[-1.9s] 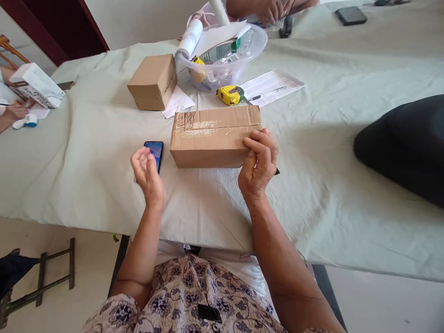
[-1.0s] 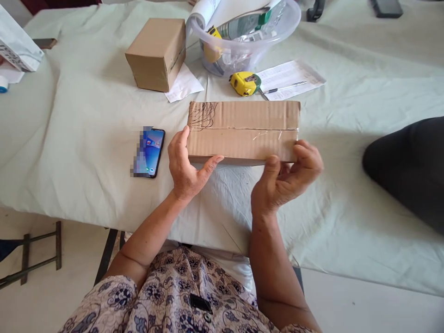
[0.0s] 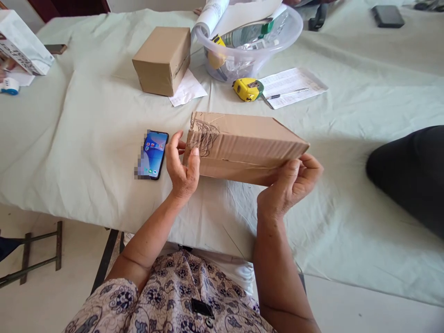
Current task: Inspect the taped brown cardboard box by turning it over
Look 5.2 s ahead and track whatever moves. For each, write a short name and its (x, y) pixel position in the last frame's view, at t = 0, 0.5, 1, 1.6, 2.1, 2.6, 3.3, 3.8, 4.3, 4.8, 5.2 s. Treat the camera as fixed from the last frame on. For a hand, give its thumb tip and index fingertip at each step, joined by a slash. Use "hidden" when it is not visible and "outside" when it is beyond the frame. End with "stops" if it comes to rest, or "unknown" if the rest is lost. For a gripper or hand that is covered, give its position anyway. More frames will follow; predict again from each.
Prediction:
taped brown cardboard box with scribbles: (244, 149) (236, 146) (233, 142) (239, 133) (240, 134) (233, 141) (231, 133) (234, 132) (233, 126) (235, 125) (235, 123)
left hand: (195, 151)/(183, 132) (217, 157)/(195, 140) (217, 158)/(201, 145) (198, 156)/(199, 144) (193, 150)/(193, 140) (206, 150)/(198, 131) (232, 175)/(224, 144) (217, 164)/(221, 144) (208, 155)/(206, 136) (198, 149)/(197, 134) (187, 142)/(201, 138)
right hand: (296, 162)/(294, 155) (259, 163)/(282, 154) (258, 161)/(273, 155) (272, 164)/(284, 152) (289, 167)/(286, 151) (263, 168)/(256, 173) (238, 164)/(257, 154) (276, 155)/(270, 155) (270, 157)/(264, 155) (274, 161)/(275, 150) (229, 171)/(250, 143)

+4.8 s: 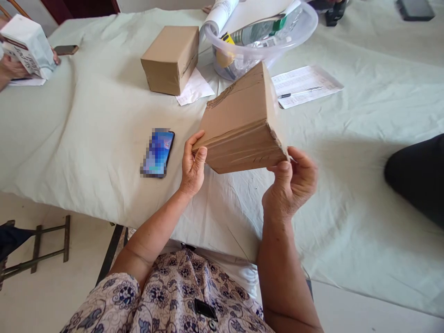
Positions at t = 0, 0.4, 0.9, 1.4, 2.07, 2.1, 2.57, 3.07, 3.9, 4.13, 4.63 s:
taped brown cardboard box with scribbles: (243, 123) (242, 121) (243, 120) (241, 118) (251, 126) (252, 127) (250, 123) (243, 144) (225, 133) (229, 130) (248, 137)
left hand: (203, 147)/(203, 132) (193, 141)/(207, 136) (196, 143)/(206, 146) (237, 168)/(197, 133) (229, 160)/(203, 131) (226, 159)/(203, 131) (195, 140)/(196, 124) (201, 143)/(192, 126) (168, 135)/(174, 124) (168, 135)/(178, 125) (177, 136)/(184, 130)
right hand: (283, 161)/(284, 149) (235, 170)/(258, 142) (226, 177)/(248, 149) (227, 170)/(237, 154) (238, 166)/(254, 152) (241, 165)/(257, 151) (283, 158)/(290, 149) (294, 159)/(285, 157) (267, 163)/(267, 149) (272, 167)/(272, 150) (268, 187)/(272, 169)

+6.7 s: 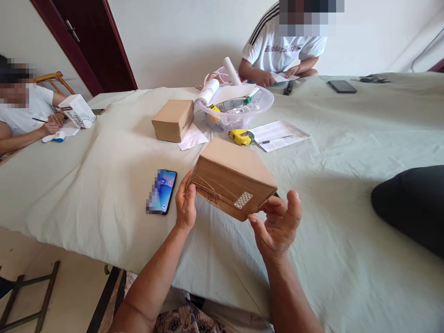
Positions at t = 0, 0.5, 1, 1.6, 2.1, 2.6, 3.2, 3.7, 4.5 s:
taped brown cardboard box with scribbles: (232, 179) (233, 179) (227, 175) (240, 161) (229, 171) (237, 183) (227, 181) (235, 184) (229, 185)
left hand: (192, 185)/(195, 171) (195, 186)/(200, 183) (203, 185)/(200, 181) (205, 193)/(198, 174) (192, 183)/(196, 180) (198, 187)/(200, 172) (191, 191)/(199, 172) (195, 189)/(204, 173) (178, 200)/(167, 182)
right hand: (247, 213)/(291, 192) (268, 204)/(262, 197) (251, 199)/(255, 192) (259, 195)/(257, 190) (275, 205)/(245, 195) (276, 198)/(254, 184) (256, 194)/(249, 185) (275, 190)/(250, 185) (280, 190)/(266, 190)

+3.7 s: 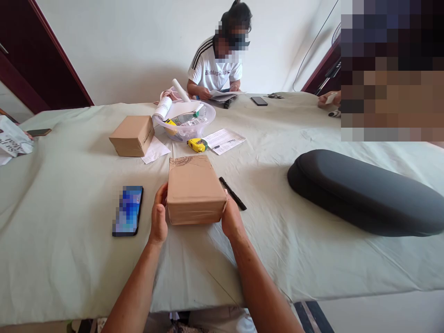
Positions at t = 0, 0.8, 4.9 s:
left hand: (159, 202)/(168, 184) (144, 217)/(133, 200) unknown
right hand: (224, 188)/(208, 188) (229, 187)/(222, 189) (221, 191)/(214, 193)

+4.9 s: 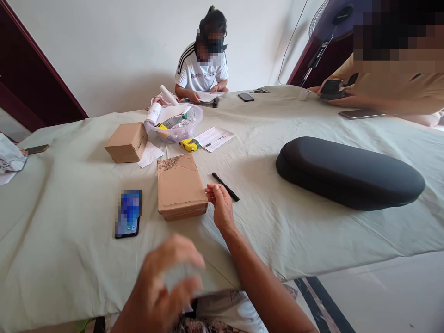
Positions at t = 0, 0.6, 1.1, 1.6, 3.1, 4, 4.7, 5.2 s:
taped brown cardboard box with scribbles: (181, 187) (176, 190) (179, 195) (185, 184) (185, 173) (167, 169) (183, 174) (181, 183)
right hand: (212, 185)/(207, 188) (195, 199)/(196, 206) (200, 192)/(206, 193) (218, 182)/(217, 186) (213, 189)/(207, 184) (190, 203)/(189, 185) (214, 191)/(207, 182) (214, 191)/(205, 185)

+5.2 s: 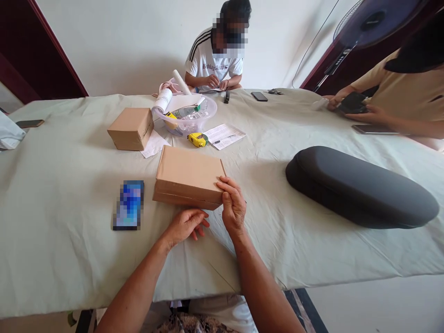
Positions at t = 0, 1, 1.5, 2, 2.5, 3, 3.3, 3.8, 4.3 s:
left hand: (206, 212)/(209, 217) (190, 197)/(156, 180) (172, 191)/(155, 181) (173, 192)/(162, 177) (192, 204)/(188, 187) (187, 200)/(180, 186) (179, 197)/(178, 187) (170, 194)/(169, 185) (158, 192)/(160, 182)
right hand: (225, 192)/(216, 184) (203, 196)/(216, 199) (217, 194)/(219, 191) (207, 206)/(202, 204) (206, 198)/(218, 189) (213, 192)/(222, 182) (216, 191)/(215, 188) (214, 194)/(212, 188) (215, 196)/(213, 186)

